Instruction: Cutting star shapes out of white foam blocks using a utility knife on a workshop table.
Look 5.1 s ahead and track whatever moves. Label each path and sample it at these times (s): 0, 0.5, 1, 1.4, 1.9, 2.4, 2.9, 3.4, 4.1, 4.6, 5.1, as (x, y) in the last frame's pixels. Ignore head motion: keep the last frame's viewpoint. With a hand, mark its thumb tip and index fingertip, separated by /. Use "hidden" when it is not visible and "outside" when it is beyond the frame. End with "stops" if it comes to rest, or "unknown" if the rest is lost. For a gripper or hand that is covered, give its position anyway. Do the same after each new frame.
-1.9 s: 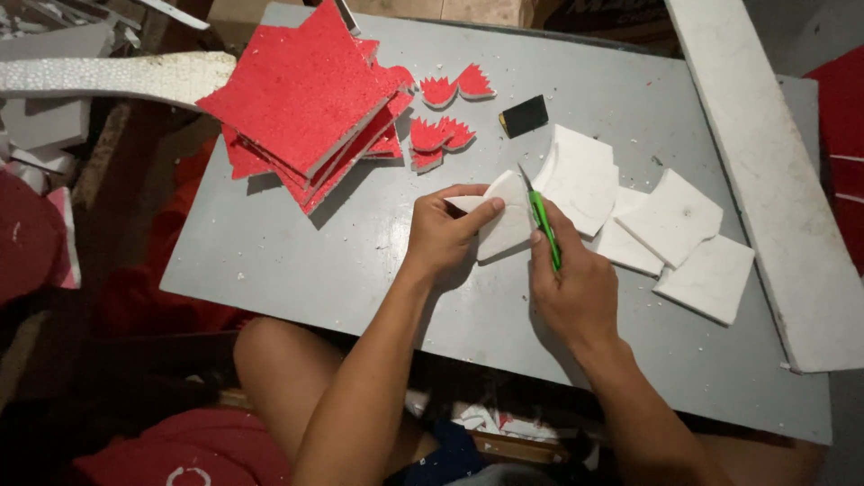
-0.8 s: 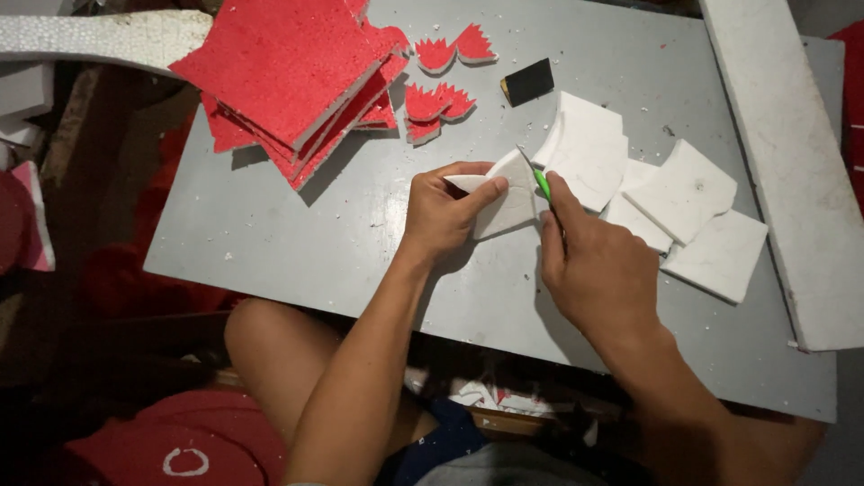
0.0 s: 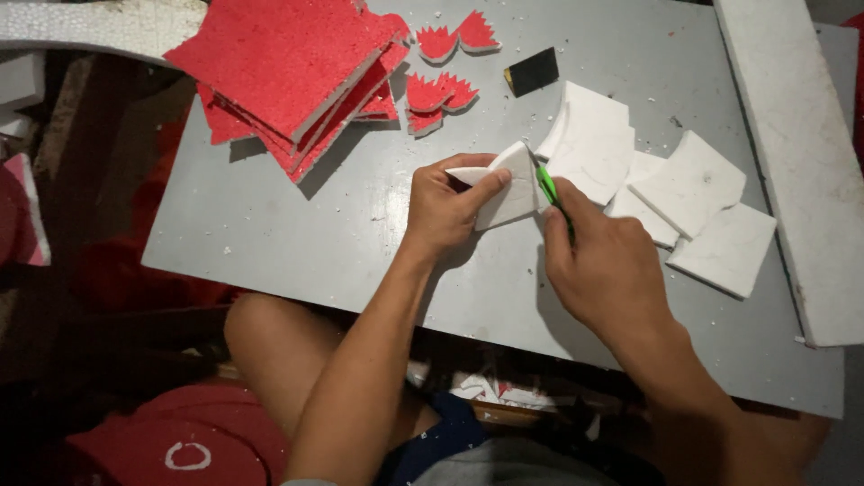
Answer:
green utility knife: (548, 185) (548, 188) (552, 188) (552, 192) (556, 185) (552, 190) (547, 190) (538, 194) (633, 234) (597, 243) (597, 203)
white foam piece with pointed tips: (505, 189) (507, 191) (504, 176) (505, 174) (509, 175) (507, 174) (506, 174) (505, 174) (510, 176) (519, 186) (524, 202)
left hand: (511, 183)/(501, 169) (512, 186)/(503, 168) (518, 182)/(501, 160) (517, 183)/(500, 161) (520, 183)/(499, 156) (521, 185)/(504, 163) (518, 186)/(504, 164) (521, 185)/(504, 163) (510, 176)/(497, 150) (509, 170)/(509, 147) (490, 155)/(515, 152)
right hand: (552, 211)/(548, 183) (549, 210)/(544, 194) (554, 206)/(546, 191) (556, 205)/(542, 195) (558, 196)/(546, 186) (558, 202)/(546, 192) (548, 204)/(536, 193) (543, 209)/(527, 198) (641, 244)/(623, 234) (596, 249)/(591, 233) (565, 210)/(562, 206)

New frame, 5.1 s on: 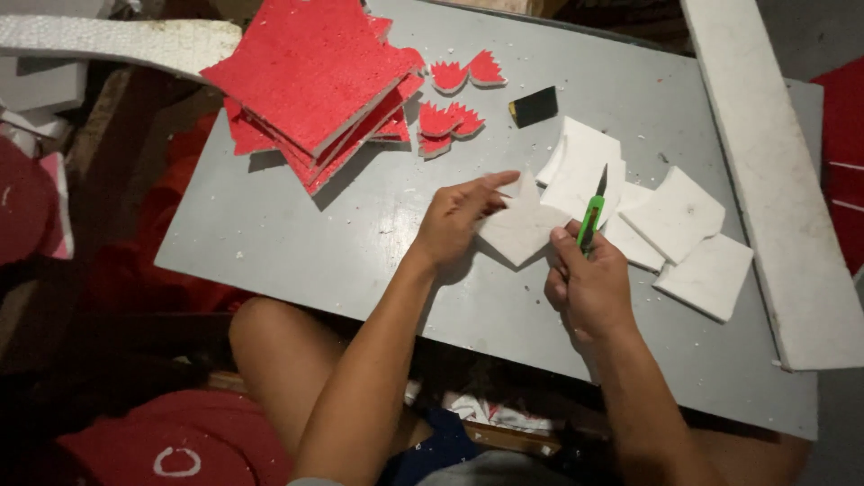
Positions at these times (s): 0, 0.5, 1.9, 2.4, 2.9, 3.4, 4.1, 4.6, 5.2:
green utility knife: (589, 227) (568, 219) (548, 248) (553, 233) (564, 178) (555, 230) (554, 224) (552, 218) (542, 207)
white foam piece with pointed tips: (522, 223) (514, 204) (503, 189) (502, 191) (518, 207) (512, 193) stops
left hand: (493, 178)/(515, 177) (516, 224)/(498, 156) (505, 200)/(488, 155) (505, 202)/(475, 164) (526, 215)/(514, 196) (519, 204)/(512, 190) stops
right hand: (559, 232)/(556, 229) (542, 216)/(540, 225) (548, 246)/(529, 222) (555, 224)/(534, 208) (539, 199)/(543, 187) (567, 237)/(557, 212) (568, 233)/(555, 203) (564, 227)/(552, 206) (556, 217)/(543, 194)

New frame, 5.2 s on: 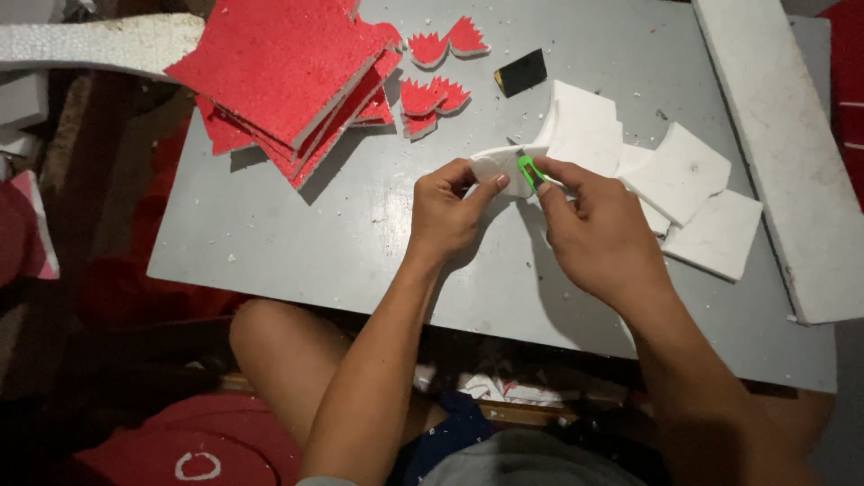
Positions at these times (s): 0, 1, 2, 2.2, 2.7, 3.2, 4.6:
green utility knife: (535, 180) (535, 189) (528, 193) (524, 190) (583, 152) (549, 138) (558, 183)
white foam piece with pointed tips: (505, 170) (507, 170) (509, 172) (509, 171) (515, 177) (513, 187) (496, 173)
left hand: (509, 184)/(501, 169) (513, 185)/(506, 171) (511, 188)/(506, 174) (512, 188)/(507, 171) (515, 187)/(512, 180) (516, 200)/(508, 202) (499, 170)/(491, 165)
right hand: (551, 189)/(535, 166) (555, 210)/(539, 182) (545, 209)/(530, 190) (540, 207)/(524, 181) (586, 173)/(572, 162) (528, 167)/(532, 177) (558, 211)/(550, 179)

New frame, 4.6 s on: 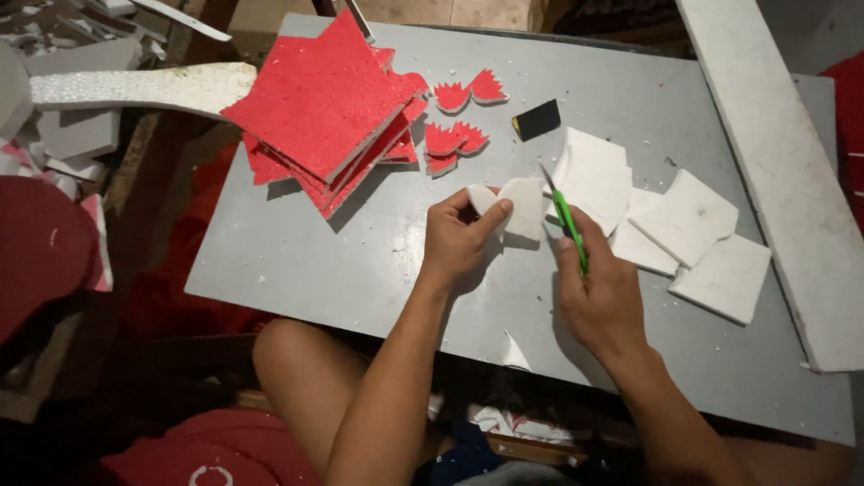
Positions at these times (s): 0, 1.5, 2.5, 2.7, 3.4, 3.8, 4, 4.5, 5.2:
green utility knife: (567, 220) (540, 214) (542, 219) (547, 222) (542, 227) (550, 220) (550, 229) stops
right hand: (566, 246)/(560, 216) (548, 248)/(550, 213) (551, 241)/(549, 229) (554, 241)/(553, 230) (546, 245)/(538, 230) (557, 238)/(549, 223) (557, 245)/(543, 232) (552, 243)/(543, 233) (550, 248)/(538, 236)

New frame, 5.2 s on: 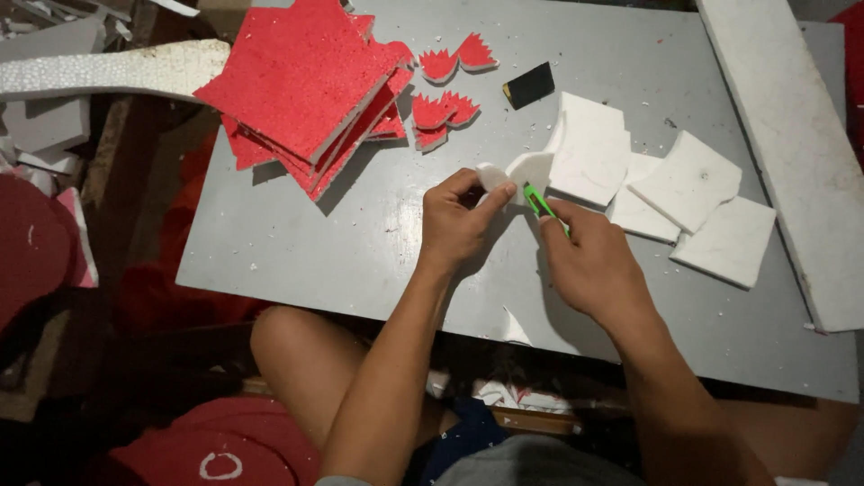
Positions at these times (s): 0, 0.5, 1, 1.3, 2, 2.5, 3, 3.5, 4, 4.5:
green utility knife: (541, 205) (608, 238) (578, 196) (562, 175) (535, 170) (534, 170) (539, 166) (544, 182) (542, 171) (540, 176)
white foam piece with pointed tips: (517, 178) (496, 158) (499, 174) (492, 162) (494, 157) (494, 158) (499, 159) (502, 161) stops
left hand: (518, 192)/(506, 186) (495, 175)/(473, 153) (490, 180)/(468, 141) (488, 175)/(463, 145) (491, 169)/(477, 149) (495, 170)/(479, 151) (497, 172)/(483, 153) (501, 175)/(490, 155) (513, 183)/(501, 165) (511, 185)/(502, 168)
right hand: (547, 220)/(535, 209) (607, 266)/(591, 233) unknown

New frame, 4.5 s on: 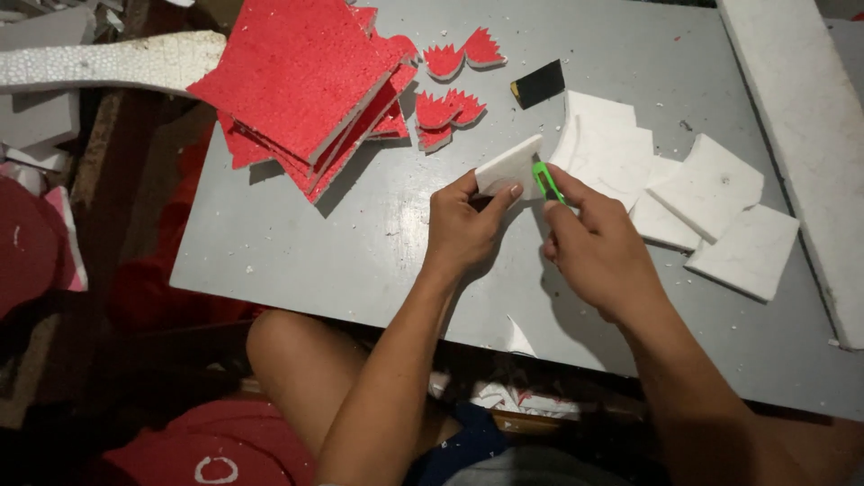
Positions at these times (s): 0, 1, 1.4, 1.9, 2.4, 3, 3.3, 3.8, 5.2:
green utility knife: (548, 184) (546, 195) (545, 192) (548, 192) (544, 203) (538, 204) (541, 208) (575, 151) (601, 294)
white foam piece with pointed tips: (512, 169) (516, 169) (512, 169) (516, 163) (518, 169) (519, 167) (518, 162) (519, 172) (444, 188)
left hand: (517, 192)/(508, 173) (516, 190)/(512, 173) (521, 192)/(510, 174) (517, 188)/(511, 172) (516, 190)/(512, 181) (516, 190)/(510, 185) (512, 187)/(504, 184) (518, 191)/(486, 209) (497, 189)/(491, 171)
right hand: (555, 208)/(546, 173) (548, 223)/(540, 185) (553, 218)/(545, 179) (555, 220)/(544, 180) (552, 227)/(541, 190) (543, 225)/(532, 190) (551, 235)/(537, 196) (541, 179)/(549, 166) (587, 312)/(560, 312)

